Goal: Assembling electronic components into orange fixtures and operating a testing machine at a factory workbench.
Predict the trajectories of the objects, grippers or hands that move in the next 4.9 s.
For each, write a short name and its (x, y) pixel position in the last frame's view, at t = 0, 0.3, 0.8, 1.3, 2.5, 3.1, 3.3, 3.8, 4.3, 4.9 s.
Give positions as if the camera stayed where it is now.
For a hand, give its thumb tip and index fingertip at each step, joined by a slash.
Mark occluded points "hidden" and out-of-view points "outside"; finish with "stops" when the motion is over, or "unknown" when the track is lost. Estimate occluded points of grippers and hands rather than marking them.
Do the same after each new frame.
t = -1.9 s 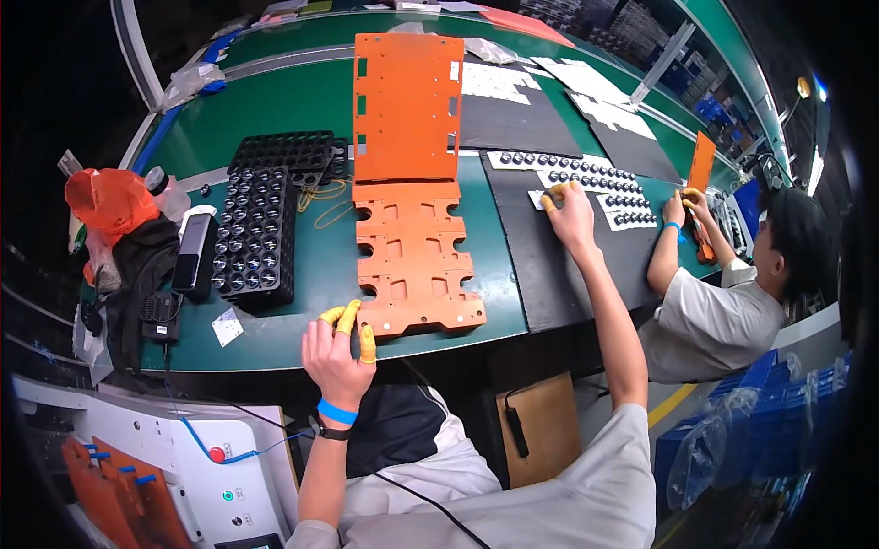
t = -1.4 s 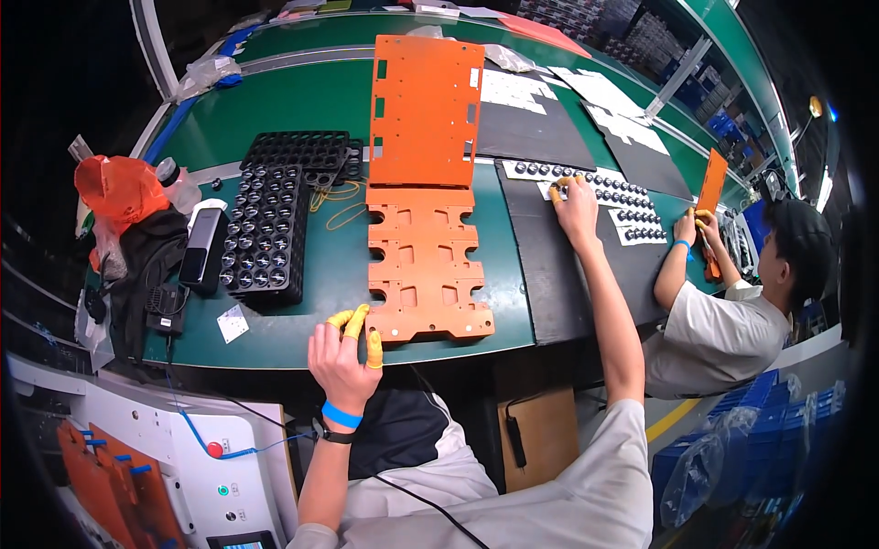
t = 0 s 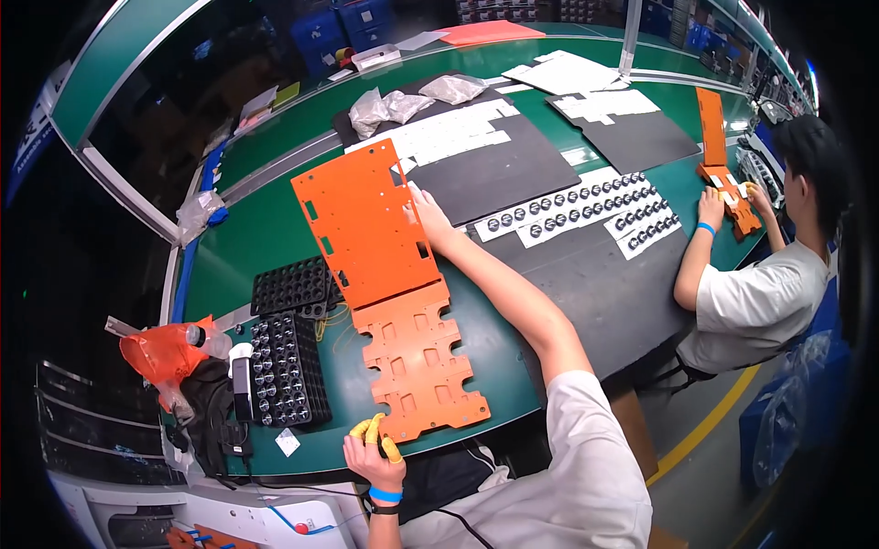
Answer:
bunch of small white circuit boards: hidden (426, 212) (459, 271) (460, 295) (483, 332) (471, 315) (481, 307) (490, 294) (464, 327) (427, 372)
left hand: (390, 433)/(377, 415) (392, 430)/(378, 413) (389, 428)/(379, 413) (389, 427)/(376, 412) (392, 425)/(379, 411) (390, 426)/(378, 413) (395, 424)/(384, 413) (373, 432)/(360, 420) (410, 359)/(423, 338) (396, 336)/(412, 341)
right hand: (396, 221)/(393, 206) (419, 243)/(412, 224) (460, 262)/(448, 247) (468, 290)/(458, 269) (488, 348)/(484, 309) (487, 318)/(483, 311) (492, 318)/(491, 312) (515, 284)/(502, 271) (445, 371)/(425, 360) (524, 340)/(526, 316)

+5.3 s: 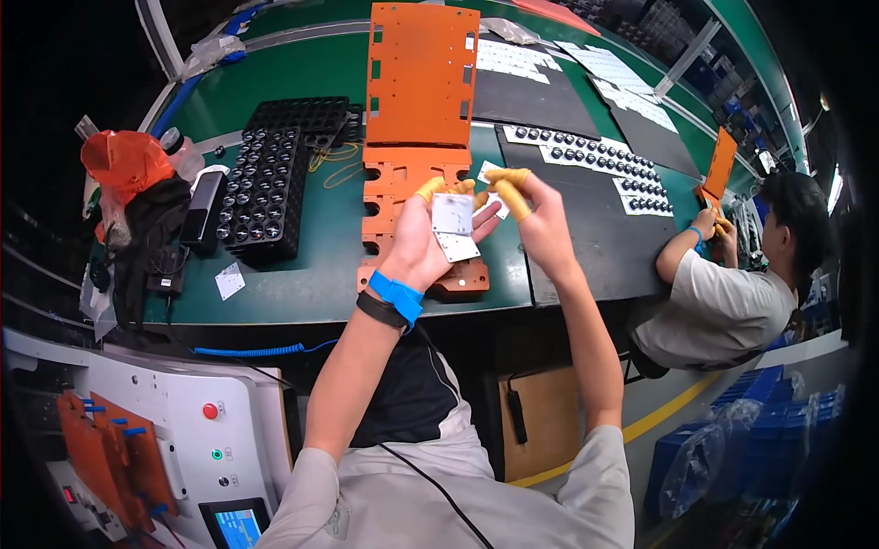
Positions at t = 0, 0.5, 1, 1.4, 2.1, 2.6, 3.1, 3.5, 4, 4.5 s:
bunch of small white circuit boards: (453, 225) (428, 233) (430, 233) (426, 231) (427, 232) (430, 229) (424, 231) (409, 240) (412, 248) (391, 254)
left hand: (438, 177)/(472, 183) (413, 186)/(440, 187) (408, 181)/(437, 188) (403, 181)/(432, 190) (402, 181)/(431, 189) (403, 180)/(436, 188) (402, 188)/(436, 186) (396, 185)/(413, 200) (398, 197)/(428, 199) (363, 206)/(396, 207)
right hand: (502, 186)/(492, 177) (501, 210)/(504, 206) (505, 194)/(505, 190) (518, 194)/(518, 189) (487, 216)/(493, 192) (521, 188)/(517, 164) (488, 171)/(497, 147) (491, 178)/(497, 169) (516, 157)/(512, 126) (398, 263)/(409, 231)

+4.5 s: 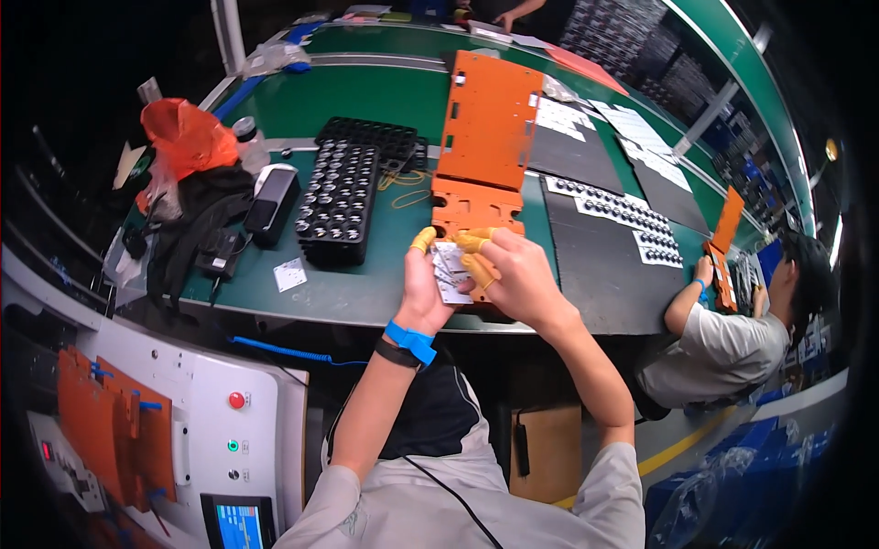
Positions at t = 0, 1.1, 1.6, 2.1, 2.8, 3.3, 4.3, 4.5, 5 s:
bunch of small white circuit boards: (452, 273) (353, 335) (363, 345) (370, 354) (381, 359) (417, 343) (374, 336) (374, 340) (348, 342)
small square white circuit board: hidden (347, 311) (355, 307) (375, 321) (392, 327) (433, 316) (515, 215) stops
round black lens: hidden (345, 237) (371, 299) (381, 312) (400, 318) (444, 312) hidden hidden hidden
left hand: (431, 228)/(463, 233) (329, 296)/(364, 287) (333, 302)/(369, 295) (361, 316)/(376, 305) (375, 320)/(398, 318) (444, 334)/(431, 286) (373, 301)/(386, 279) (364, 320)/(376, 288) (311, 307)/(350, 300)
right hand: (464, 280)/(477, 253) (335, 245)/(343, 229) (381, 309)/(372, 281) (394, 319)/(380, 295) (409, 326)/(403, 300) (442, 320)/(445, 312) (531, 215)/(528, 228) (500, 208)/(524, 207) (328, 194)/(349, 190)

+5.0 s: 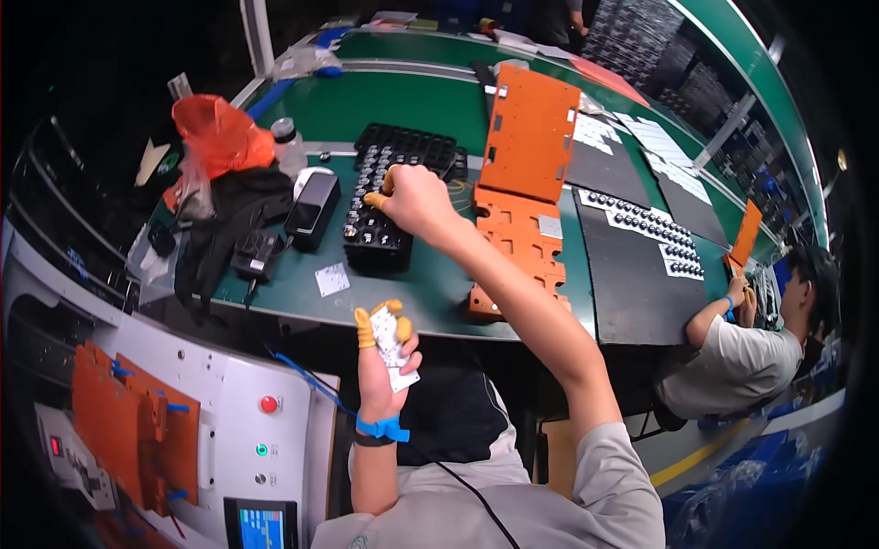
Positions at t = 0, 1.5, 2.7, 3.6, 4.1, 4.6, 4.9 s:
bunch of small white circuit boards: (393, 347) (420, 355) (428, 347) (409, 344) (440, 323) (477, 352) (478, 350)
small square white circuit board: (383, 325) (456, 331) (570, 254) (556, 255) stops
round black lens: (380, 194) (469, 327) hidden hidden hidden hidden hidden
left hand: (357, 311)/(397, 305) (465, 352)/(438, 300) (469, 334)/(446, 301) (415, 338)/(408, 298) (451, 332)/(441, 286) (491, 398)/(503, 394) (494, 401)/(503, 396)
right hand: (373, 198)/(395, 195) (477, 335)/(465, 312) (579, 253)/(577, 267) (564, 250)/(583, 256) (444, 215)/(451, 206) (458, 187)/(459, 181) (459, 191)/(456, 182)

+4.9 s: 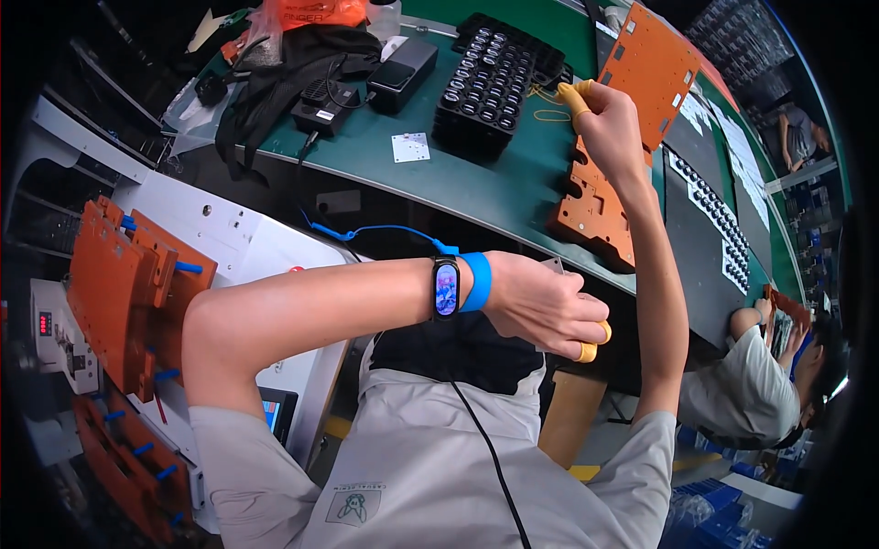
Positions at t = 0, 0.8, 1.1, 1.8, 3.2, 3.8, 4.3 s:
bunch of small white circuit boards: (554, 266) (470, 215) (490, 225) (498, 207) (506, 215) (511, 209) (515, 204)
small square white circuit board: hidden (471, 188) (495, 176) (530, 203) (533, 233) (587, 276) (626, 239)
round black lens: hidden (491, 62) (514, 72) (538, 198) (543, 222) hidden hidden
left hand: (553, 328)/(566, 324) (453, 154)/(485, 164) (464, 148)/(520, 164) (536, 203)/(528, 169) (532, 205)/(541, 222) (596, 260)/(612, 227) (518, 202)/(521, 174)
right hand: (570, 97)/(566, 89) (483, 65)/(503, 66) (506, 75)/(526, 70) (545, 216)/(547, 187) (552, 240)/(567, 233) (603, 250)/(591, 247) (636, 236)/(631, 259)

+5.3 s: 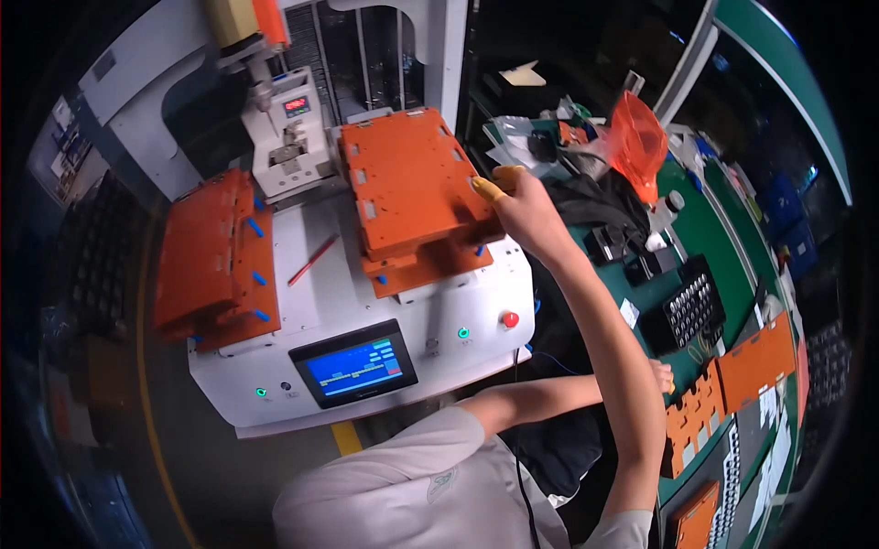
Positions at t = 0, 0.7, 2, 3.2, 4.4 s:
orange hinged fixture: (415, 181) (409, 181) (737, 407) outside hidden
left hand: (650, 399)/(657, 387) (646, 416)/(685, 381) (627, 513)/(644, 506) (681, 522)/(675, 533) (698, 518)/(698, 516)
right hand: (472, 183)/(488, 179) (463, 179)/(452, 184) (691, 442)/(713, 433) outside outside

